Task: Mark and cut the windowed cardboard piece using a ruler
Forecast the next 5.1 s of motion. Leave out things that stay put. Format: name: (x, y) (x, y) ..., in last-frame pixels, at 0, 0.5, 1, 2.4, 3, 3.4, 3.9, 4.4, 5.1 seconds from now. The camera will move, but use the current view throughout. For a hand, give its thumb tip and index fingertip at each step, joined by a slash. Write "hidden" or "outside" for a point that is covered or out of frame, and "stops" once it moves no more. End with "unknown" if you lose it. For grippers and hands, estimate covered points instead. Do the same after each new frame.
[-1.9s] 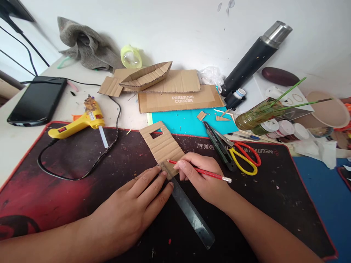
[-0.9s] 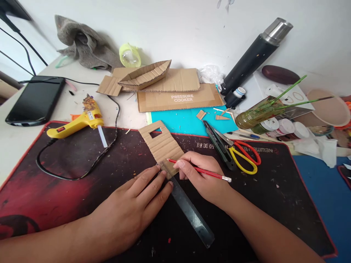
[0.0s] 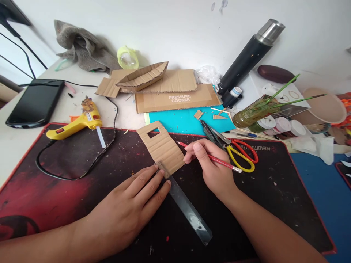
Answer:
metal ruler: (184, 203) (189, 197) (194, 189) stops
left hand: (154, 203)/(170, 184) (173, 205)/(177, 179) (178, 203)/(182, 173) (177, 205)/(184, 175) (177, 206)/(184, 174) (177, 205)/(184, 174) (175, 202)/(183, 174) (172, 198)/(182, 175) (173, 199)/(182, 174)
right hand: (194, 141)/(186, 151) (196, 139)/(188, 150) (200, 138)/(190, 148) (197, 138)/(189, 150) stops

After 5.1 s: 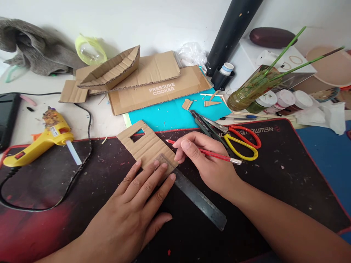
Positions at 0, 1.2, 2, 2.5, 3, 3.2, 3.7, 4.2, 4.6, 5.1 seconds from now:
right hand: (180, 138)/(177, 152) (179, 140)/(177, 153) (182, 138)/(177, 156) (182, 136)/(181, 159) stops

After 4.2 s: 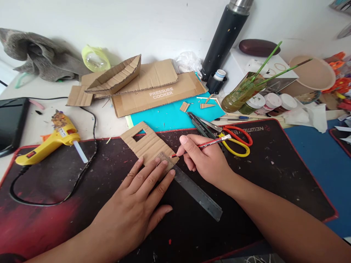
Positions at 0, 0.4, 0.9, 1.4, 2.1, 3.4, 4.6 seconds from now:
metal ruler: (190, 186) (190, 187) (190, 187) (190, 186) (190, 187) (190, 187) (193, 212)
red pencil: (201, 146) (201, 146) (200, 147) (201, 146) (197, 149) (195, 153) (194, 153)
left hand: (167, 201)/(175, 173) (168, 201)/(175, 173) (170, 201)/(176, 173) (170, 200)/(175, 173) (170, 202)/(175, 173) (168, 200)/(175, 173) (165, 212)/(176, 193)
right hand: (178, 135)/(179, 156) (178, 136)/(178, 156) (178, 137)/(178, 157) (179, 135)/(179, 156) (176, 138)/(173, 155) (174, 143)/(175, 160) (172, 143)/(173, 159)

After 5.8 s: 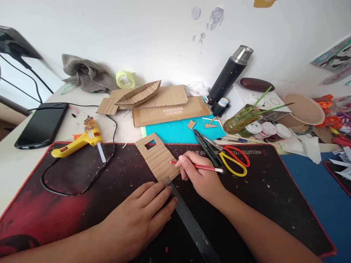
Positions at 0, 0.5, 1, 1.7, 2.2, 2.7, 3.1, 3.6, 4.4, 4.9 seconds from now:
cardboard piece with window cutout: (159, 158) (159, 158) (159, 158) (164, 160) (167, 155) (163, 147) (164, 146) (187, 145) (178, 148) (181, 142)
metal ruler: (190, 222) (190, 221) (190, 223) (194, 230) stops
red pencil: (196, 166) (196, 166) (201, 163) (189, 161) (190, 155) (198, 151) (202, 153) (220, 144) hidden hidden
left hand: (167, 216)/(177, 201) (167, 215)/(178, 201) (166, 208)/(177, 197) (147, 158)/(158, 146) (152, 154)/(161, 142) (140, 141)/(150, 128) (140, 136)/(149, 126) (160, 141)/(170, 137) (159, 143)/(157, 127) (161, 137)/(160, 136)
right hand: (180, 156)/(178, 169) (180, 157)/(176, 169) (183, 152)/(182, 163) (177, 159)/(174, 156) (180, 153)/(176, 150) (183, 149)/(179, 144) (184, 149)/(182, 147) (208, 139)/(200, 136) (205, 141)/(194, 139) (205, 139)/(194, 137)

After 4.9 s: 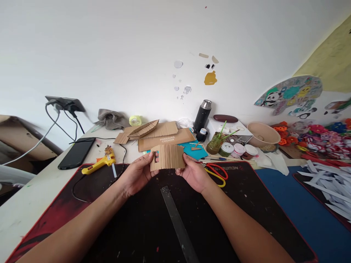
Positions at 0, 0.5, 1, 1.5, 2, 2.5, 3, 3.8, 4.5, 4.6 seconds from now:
cardboard piece with window cutout: (168, 156) (168, 158) (168, 158) (169, 160) (168, 162) (166, 163) (166, 164) (168, 159) (170, 167) (171, 169)
left hand: (156, 154)/(155, 154) (161, 156)/(162, 159) (163, 156)/(163, 167) (166, 161)/(164, 172) (167, 165)/(164, 179) (163, 172)/(160, 182) (163, 172)/(162, 181) (162, 157)/(163, 156) (162, 169)/(161, 147) (163, 173)/(163, 148)
right hand: (182, 153)/(178, 154) (181, 155)/(177, 163) (179, 156)/(175, 164) (180, 158)/(173, 168) (179, 163)/(173, 170) (178, 166)/(169, 167) (179, 168)/(167, 166) (176, 162)/(173, 163) (182, 158)/(180, 166) (181, 159)/(179, 167)

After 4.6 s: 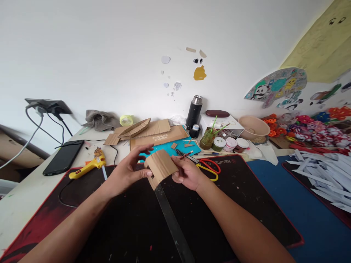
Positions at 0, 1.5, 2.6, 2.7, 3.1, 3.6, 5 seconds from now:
cardboard piece with window cutout: (161, 167) (154, 160) (153, 153) (153, 154) (156, 155) (156, 155) (155, 152)
red pencil: (185, 155) (176, 166) (178, 162) (179, 164) stops
left hand: (153, 172)/(153, 147) (150, 158)/(151, 149) (150, 160)/(146, 141) (152, 161)/(147, 141) (152, 163)/(149, 141) (151, 161)/(148, 141) (149, 157)/(147, 141)
right hand: (172, 156)/(171, 165) (158, 172)/(160, 152) (166, 159)/(165, 155) (165, 160)/(164, 162) (166, 160)/(165, 165) stops

